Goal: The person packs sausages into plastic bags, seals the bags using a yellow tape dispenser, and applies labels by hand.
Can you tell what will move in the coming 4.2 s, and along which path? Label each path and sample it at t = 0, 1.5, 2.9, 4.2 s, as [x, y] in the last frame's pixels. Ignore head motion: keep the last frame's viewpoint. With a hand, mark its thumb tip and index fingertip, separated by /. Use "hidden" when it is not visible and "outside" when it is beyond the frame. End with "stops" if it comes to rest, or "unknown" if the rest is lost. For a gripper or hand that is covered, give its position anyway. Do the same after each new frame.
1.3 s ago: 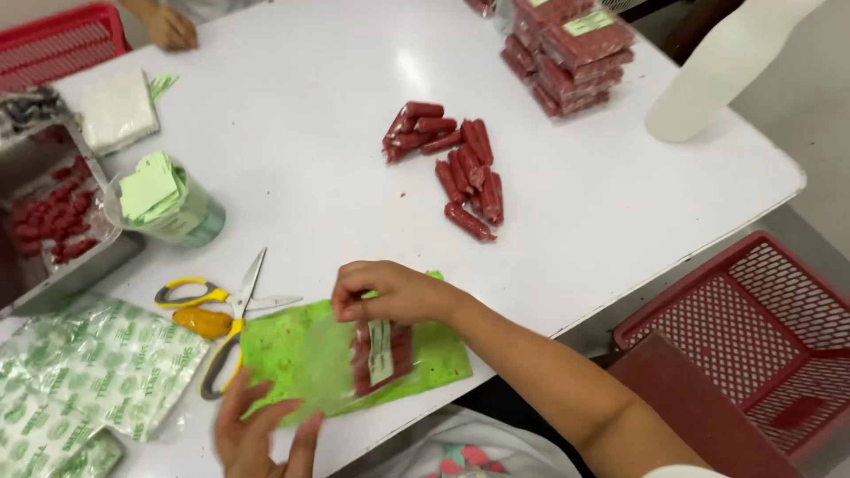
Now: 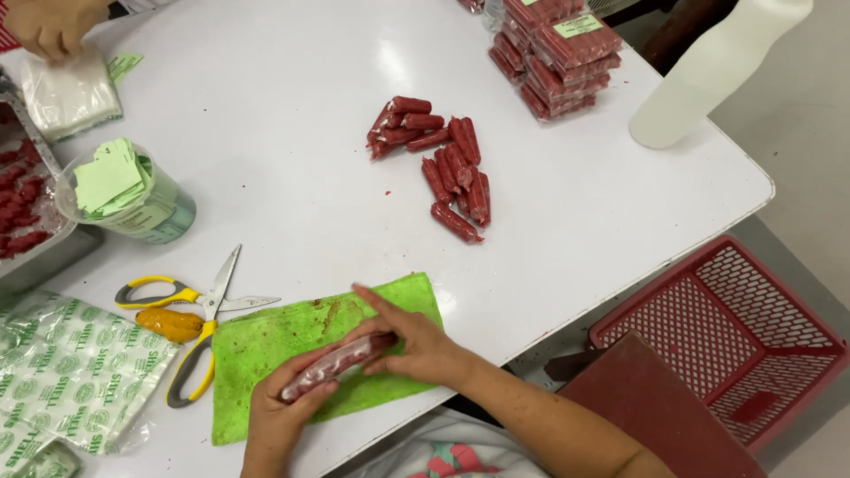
labelled pack of sausages: [335, 366] [593, 139] stops
left hand: [338, 391]/[327, 353] [334, 379]/[333, 356] [125, 396]/[95, 376] [506, 318]/[497, 340]
right hand: [367, 375]/[354, 286] [509, 200]/[537, 150] [518, 272]/[540, 235] [558, 295]/[612, 249]

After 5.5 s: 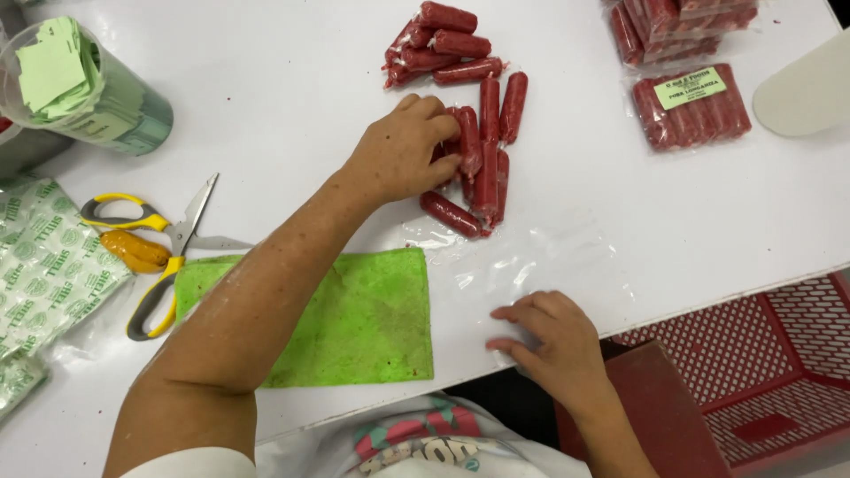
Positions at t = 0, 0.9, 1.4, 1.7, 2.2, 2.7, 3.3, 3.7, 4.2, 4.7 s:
clear plastic bag: [545, 272] [544, 271] [550, 276] [549, 271] [543, 275] [545, 275] [550, 268] [541, 268] [546, 268] [514, 280]
red sausage: [469, 139] [469, 139] [469, 139] [476, 150] [377, 230] [323, 277] [316, 282] [316, 282] [316, 282] hidden
red sausage: hidden hidden hidden hidden hidden hidden [442, 49] [439, 74] [456, 74] [307, 264]
red sausage: [449, 130] [430, 142] [430, 142] [430, 142] [430, 142] [430, 142] [432, 163] [433, 218] stops
red sausage: hidden hidden hidden hidden hidden hidden [451, 108] [405, 191] stops
red sausage: hidden hidden hidden hidden hidden hidden [471, 110] [426, 162] stops
red sausage: hidden hidden hidden hidden hidden hidden hidden [392, 106] [366, 115] [366, 115]
red sausage: hidden hidden hidden hidden hidden [451, 24] [412, 35] stops
left hand: [458, 160]/[453, 143] [453, 229]/[461, 216] [363, 227]/[343, 221] [499, 146]/[474, 113] [383, 253]/[375, 183] [339, 266]/[330, 258] [446, 130]/[457, 112] [392, 111]/[393, 108] [451, 85]/[446, 79] [312, 284]/[318, 253]
right hand: [488, 343]/[497, 315] [524, 312]/[508, 321] [491, 312]/[486, 307] [510, 317]/[489, 308] [515, 332]/[485, 313] [484, 322]/[480, 314] [488, 312]/[484, 305] [484, 312]/[480, 306] [486, 309]/[480, 303] [499, 317]/[463, 313]

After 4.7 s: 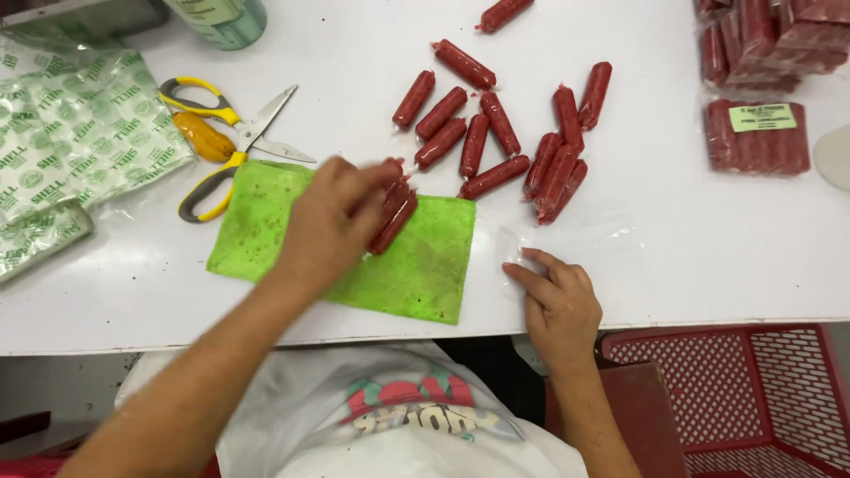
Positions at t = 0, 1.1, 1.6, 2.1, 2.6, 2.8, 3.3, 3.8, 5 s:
clear plastic bag: [564, 246] [390, 261] [451, 266] [472, 269] [456, 281] [439, 269] [402, 255] [397, 247] [381, 260]
red sausage: [393, 223] [363, 371] hidden hidden hidden hidden hidden hidden [423, 285]
red sausage: [390, 203] [352, 346] hidden hidden hidden hidden hidden hidden [404, 270]
red sausage: [389, 173] hidden hidden hidden hidden hidden [394, 232] [383, 220] [375, 223]
red sausage: [441, 142] [441, 142] [441, 142] [441, 142] [441, 142] [441, 142] [441, 142] [441, 142] [426, 155]
left hand: [380, 199]/[394, 171] [318, 370]/[360, 314] [374, 354]/[380, 299] [404, 313]/[391, 255] [409, 327]/[429, 260] [408, 308]/[422, 244] [377, 311]/[385, 248] [399, 270]/[399, 249] [245, 301]/[264, 270]
right hand: [539, 278]/[507, 266] [355, 332]/[354, 278] [403, 340]/[352, 287] [399, 320]/[357, 262] [393, 348]/[348, 296] [371, 353]/[320, 303] [435, 250]/[453, 222] [433, 255]/[443, 227] [458, 166]/[414, 145]

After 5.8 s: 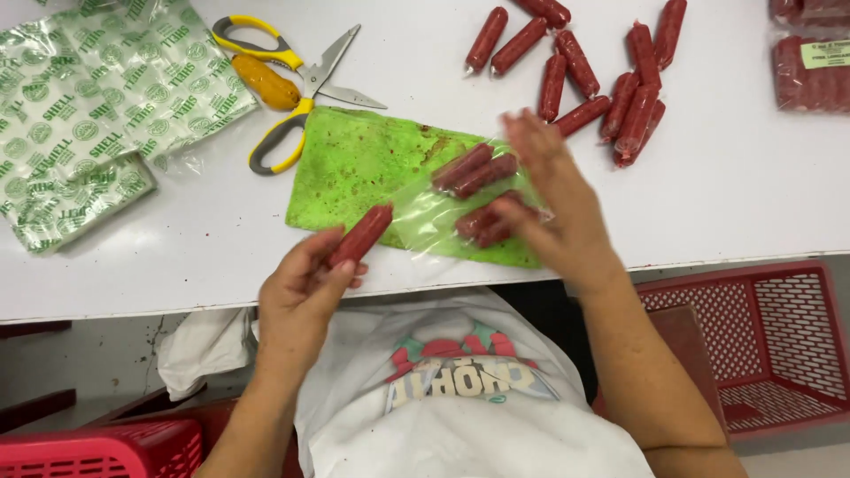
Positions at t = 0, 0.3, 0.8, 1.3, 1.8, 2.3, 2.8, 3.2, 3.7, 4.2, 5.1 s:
clear plastic bag: [465, 202] [468, 202] [491, 201] [480, 216] [473, 207] [478, 196] [509, 179] [461, 206] [455, 185] [444, 178] [456, 183]
light green paper label: hidden hidden hidden hidden hidden hidden hidden hidden hidden outside [338, 119]
red sausage: [502, 228] [503, 228] [539, 221] [523, 196] [517, 193] [518, 194] [548, 188] hidden hidden hidden hidden
red sausage: [483, 215] [494, 211] [529, 204] [505, 193] [499, 190] [500, 187] [529, 180] hidden hidden hidden hidden
red sausage: [485, 175] [486, 174] [502, 174] [462, 195] [458, 186] [464, 165] [494, 164] hidden hidden hidden hidden
red sausage: [461, 166] [460, 166] [479, 165] [441, 216] [439, 181] [444, 160] [480, 149] hidden hidden hidden hidden
red sausage: [360, 235] [443, 226] [510, 190] [484, 195] [478, 194] [483, 181] [511, 173] hidden hidden hidden hidden
left hand: [350, 268]/[341, 232] [432, 246]/[429, 226] [408, 229]/[383, 200] [439, 277]/[426, 280] [420, 273]/[414, 246] [464, 205]/[460, 202] [465, 205]/[457, 196] [396, 231]/[407, 202] [403, 199]/[341, 122] outside [323, 120]/[322, 136]
right hand: [495, 200]/[508, 122] [529, 188]/[513, 139] [534, 248]/[568, 157] [448, 257]/[442, 225] [493, 255]/[492, 220] [496, 271]/[491, 269] [483, 258]/[461, 245] [476, 174]/[457, 153] [457, 238]/[478, 153] [473, 217]/[478, 150] [471, 246]/[488, 145]

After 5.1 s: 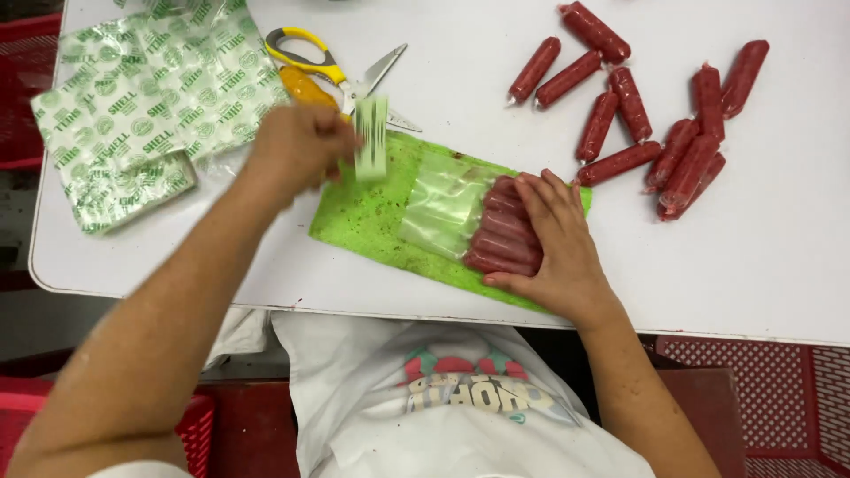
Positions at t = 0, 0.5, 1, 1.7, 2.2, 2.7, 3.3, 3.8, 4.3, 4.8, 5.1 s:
clear plastic bag: [475, 219] [501, 227] [504, 227] [502, 245] [514, 248] [495, 257] [510, 233] outside outside outside hidden
light green paper label: [371, 137] [498, 225] [513, 230] hidden hidden hidden [500, 250] outside outside outside hidden
left hand: [355, 137]/[353, 152] [480, 223]/[480, 228] [454, 199]/[464, 199] [432, 334]/[420, 159] [451, 246]/[420, 185] [477, 279]/[500, 239] [482, 263]/[485, 216] [465, 270]/[478, 229] [469, 263]/[482, 236] [466, 268]/[478, 247] [443, 256]/[455, 231]
right hand: [485, 281]/[516, 181] [490, 293]/[523, 176] [507, 261]/[507, 189] [609, 213]/[575, 217] [586, 224]/[594, 210] [504, 302]/[545, 211] [535, 251]/[625, 173] outside outside outside unknown

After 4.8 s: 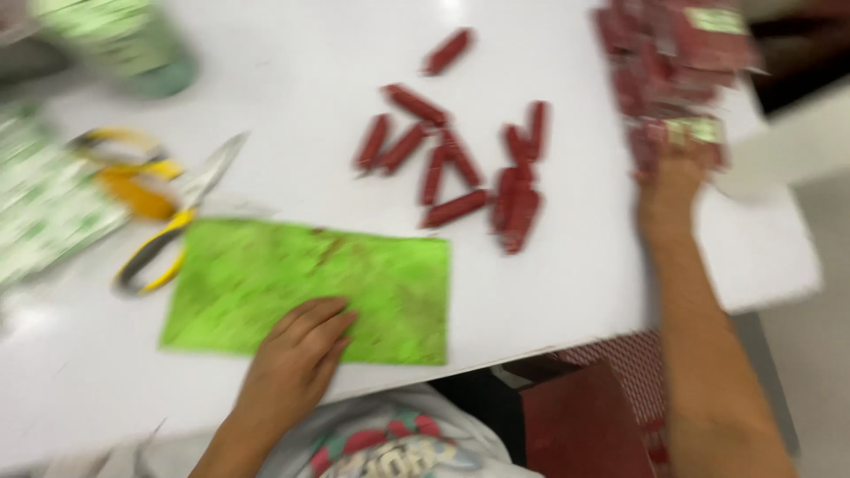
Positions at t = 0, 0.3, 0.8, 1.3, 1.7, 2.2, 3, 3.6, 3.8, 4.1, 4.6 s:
clear plastic bag: hidden hidden hidden hidden [193, 287] [475, 300] [491, 292] [732, 278] [666, 233] [595, 239] [599, 237]
red sausage: [456, 208] [456, 208] [456, 208] [456, 208] [456, 208] [456, 208] [363, 259] [360, 267] stops
left hand: [345, 339]/[352, 316] [317, 334]/[324, 307] [46, 226]/[39, 224] [10, 208]/[7, 218] [120, 380]/[139, 331] [471, 313]/[433, 340] [376, 259]/[370, 249] [546, 215]/[533, 184] [486, 165]/[476, 148] [383, 176]/[374, 170] [351, 205]/[350, 195]

